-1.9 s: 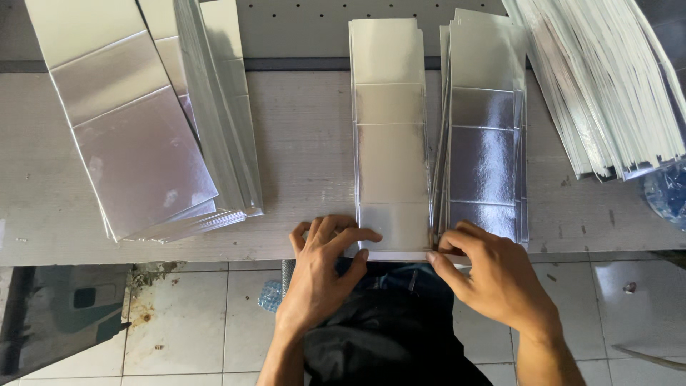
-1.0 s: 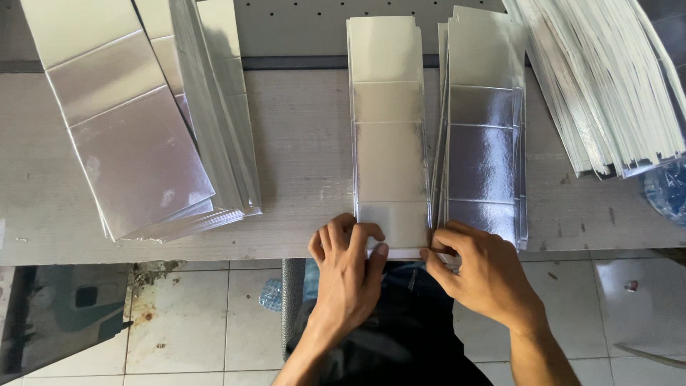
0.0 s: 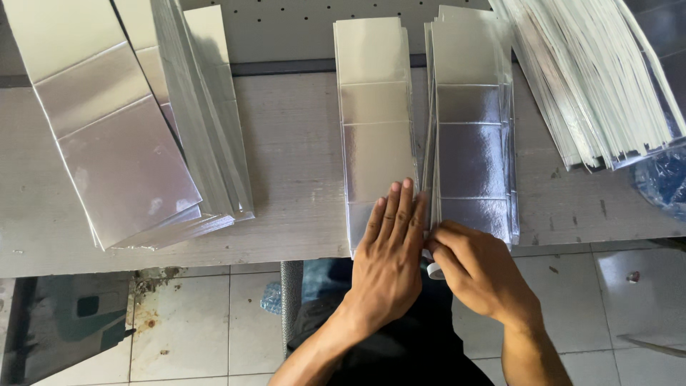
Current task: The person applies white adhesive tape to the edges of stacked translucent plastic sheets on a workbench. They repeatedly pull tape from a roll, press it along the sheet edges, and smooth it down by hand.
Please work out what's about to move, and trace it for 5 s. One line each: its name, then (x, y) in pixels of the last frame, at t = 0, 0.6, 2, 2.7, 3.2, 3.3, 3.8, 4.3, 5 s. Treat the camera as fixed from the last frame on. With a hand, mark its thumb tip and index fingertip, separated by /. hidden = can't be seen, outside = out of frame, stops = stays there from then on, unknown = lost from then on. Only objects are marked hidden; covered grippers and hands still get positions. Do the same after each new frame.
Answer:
white tape roll: (437, 268) (487, 308) (407, 295) (382, 268) (413, 262) (419, 261) (449, 256) (447, 258) (429, 268)
creased silver sheet: (377, 137) (381, 139) (472, 132) stops
left hand: (412, 243)/(423, 197) (427, 258)/(431, 210) (338, 242)/(359, 225) (342, 251)/(356, 237) (352, 254)/(362, 241) (352, 255)/(362, 241) (353, 254)/(364, 241) (392, 252)/(364, 238) (366, 236)/(370, 207)
right hand: (431, 245)/(434, 262) (479, 318)/(465, 290) (394, 274)/(397, 281) (362, 252)/(374, 261) (374, 253)/(380, 250) (388, 257)/(398, 253) (424, 253)/(444, 258) (422, 252)/(450, 261) (419, 247)/(421, 255)

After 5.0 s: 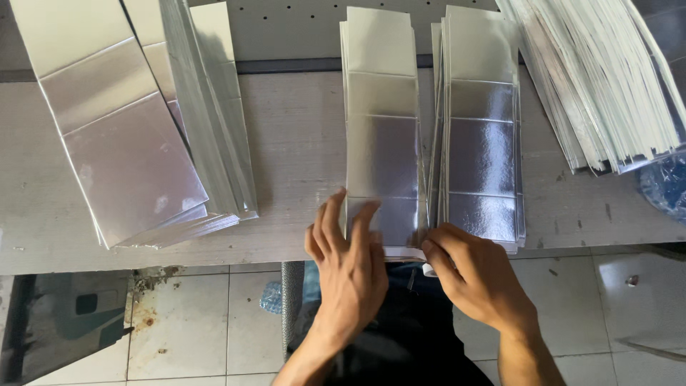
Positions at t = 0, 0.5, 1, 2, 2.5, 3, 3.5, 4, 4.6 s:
white tape roll: (435, 268) (431, 268) (471, 299) (481, 341) (433, 295) (393, 274) (391, 272) (423, 266) (458, 258)
creased silver sheet: (383, 133) (385, 134) (384, 137) (518, 140) (502, 143) stops
left hand: (374, 235)/(377, 206) (414, 245)/(417, 198) (387, 257)/(416, 217) (516, 252)/(532, 244) (353, 241)/(363, 215) (347, 247)/(365, 236) (357, 255)/(365, 235) (361, 257)/(370, 239) (364, 256)/(375, 238)
right hand: (426, 247)/(428, 255) (425, 253)/(436, 266) (458, 307)/(457, 285) (489, 345)/(490, 347) (419, 282)/(419, 289) (374, 254)/(377, 261) (371, 252)/(379, 258) (399, 256)/(412, 244) (432, 254)/(455, 261)

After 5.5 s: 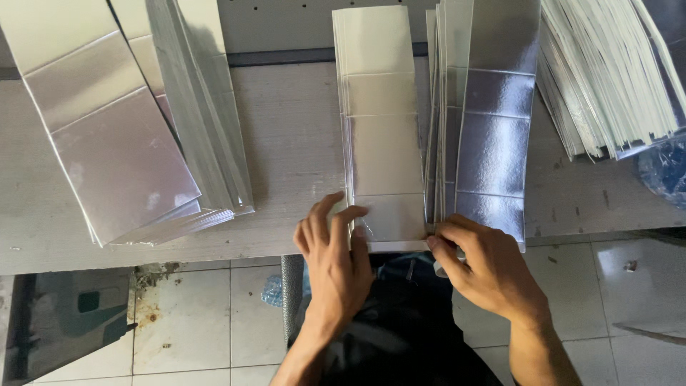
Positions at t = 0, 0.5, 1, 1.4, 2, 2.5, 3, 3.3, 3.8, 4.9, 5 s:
white tape roll: (446, 264) (438, 264) (474, 313) (466, 322) (454, 321) (391, 276) (389, 280) (389, 281) hidden (446, 244) (445, 245)
creased silver sheet: (384, 130) (380, 131) (384, 129) (419, 119) (477, 131) stops
left hand: (358, 237)/(367, 213) (420, 234)/(422, 192) (420, 254)/(423, 204) (462, 242)/(469, 216) (454, 253)/(468, 225) (344, 241)/(362, 230) (349, 244)/(365, 230) (348, 244)/(366, 229) (356, 249)/(365, 228) stops
right hand: (434, 244)/(445, 256) (433, 242)/(447, 260) (439, 307)/(459, 309) (456, 320)/(472, 333) (455, 337)/(435, 268) (375, 250)/(383, 260) (368, 244)/(377, 251) (366, 244)/(373, 250) (366, 244)/(374, 241) (419, 241)/(439, 245) (418, 240)/(439, 245)

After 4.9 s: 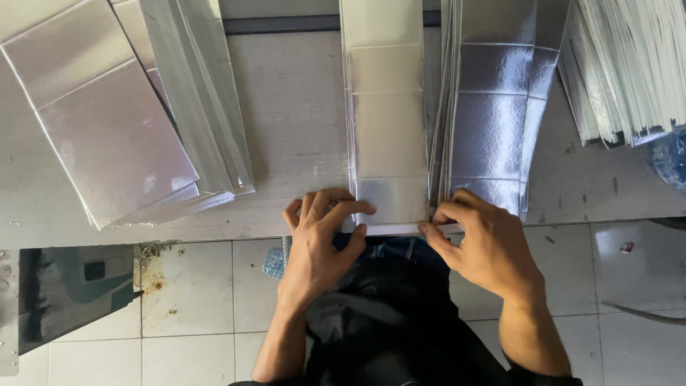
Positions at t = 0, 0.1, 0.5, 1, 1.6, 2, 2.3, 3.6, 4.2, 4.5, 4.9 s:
white tape roll: (450, 229) (449, 230) (447, 230) (444, 225) (450, 231) (444, 236) (478, 276) (555, 268) (540, 215) (515, 225) (535, 237)
creased silver sheet: (389, 108) (389, 108) (389, 108) (389, 108) (389, 108) (389, 105) (389, 105) (500, 88) (504, 83) (479, 96) (473, 96)
left hand: (361, 229)/(371, 212) (362, 229)/(371, 211) (355, 184)/(356, 153) (335, 189)/(334, 149) (395, 207)/(399, 160) (427, 211)/(431, 166) (435, 214)/(429, 166) (526, 226)/(540, 205) (397, 195)/(388, 152) (401, 197)/(392, 158) (400, 213)/(392, 182)
right hand: (423, 226)/(443, 230) (422, 225)/(443, 230) (422, 222)/(438, 228) (420, 221)/(431, 223) (424, 225)/(436, 223) (446, 220)/(440, 226) (460, 281)/(473, 301) (555, 247)/(560, 201) (503, 173)/(542, 147) (473, 186)/(493, 156) (535, 226)/(545, 202)

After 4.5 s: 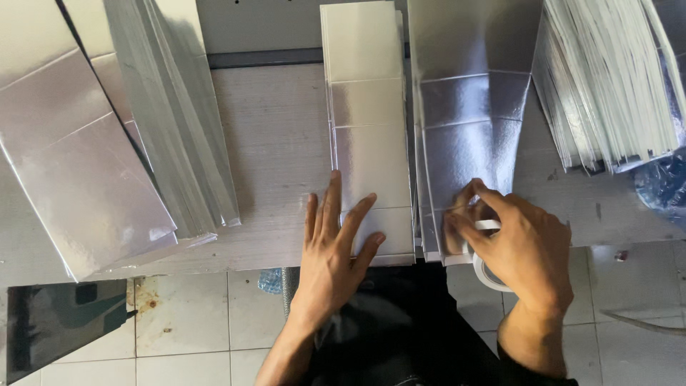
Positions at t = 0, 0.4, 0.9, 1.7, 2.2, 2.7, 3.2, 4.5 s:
white tape roll: (496, 257) (513, 274) (413, 302) (391, 302) (414, 290) (436, 278) (446, 264) (468, 321)
left hand: (382, 233)/(372, 195) (380, 253)/(371, 221) (399, 299)/(389, 298) (334, 266)/(354, 247) (345, 266)/(356, 247) (352, 263)/(360, 248) (353, 263)/(364, 248) (420, 254)/(408, 207)
right hand: (455, 218)/(474, 188) (512, 267)/(524, 237) (401, 300)/(398, 296) (359, 263)/(367, 264) (356, 268)/(367, 251) (395, 282)/(420, 261) (415, 258)/(439, 261) (427, 354)/(464, 350)

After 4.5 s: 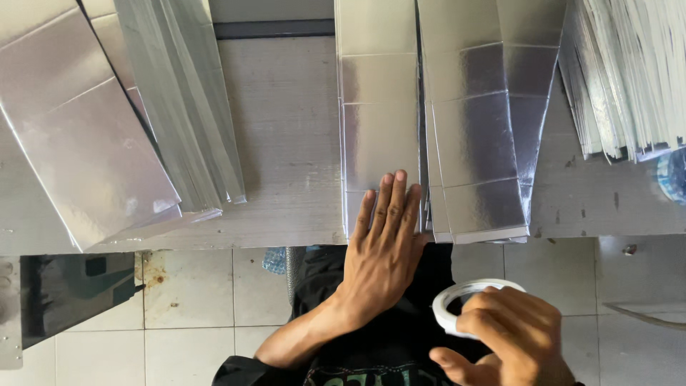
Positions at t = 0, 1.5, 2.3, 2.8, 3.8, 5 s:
white tape roll: (476, 308) (449, 298) (375, 273) (371, 268) (442, 244) hidden
creased silver sheet: (381, 116) (494, 117) stops
left hand: (427, 240)/(418, 191) (400, 242)/(417, 197) (335, 231)/(343, 221) (345, 238)/(345, 225) (347, 236)/(354, 224) (414, 225)/(416, 179)
right hand: (432, 339)/(470, 336) (449, 340)/(441, 285) (358, 241)/(364, 244) (356, 238)/(365, 242) (412, 235)/(431, 240) (424, 236)/(432, 244)

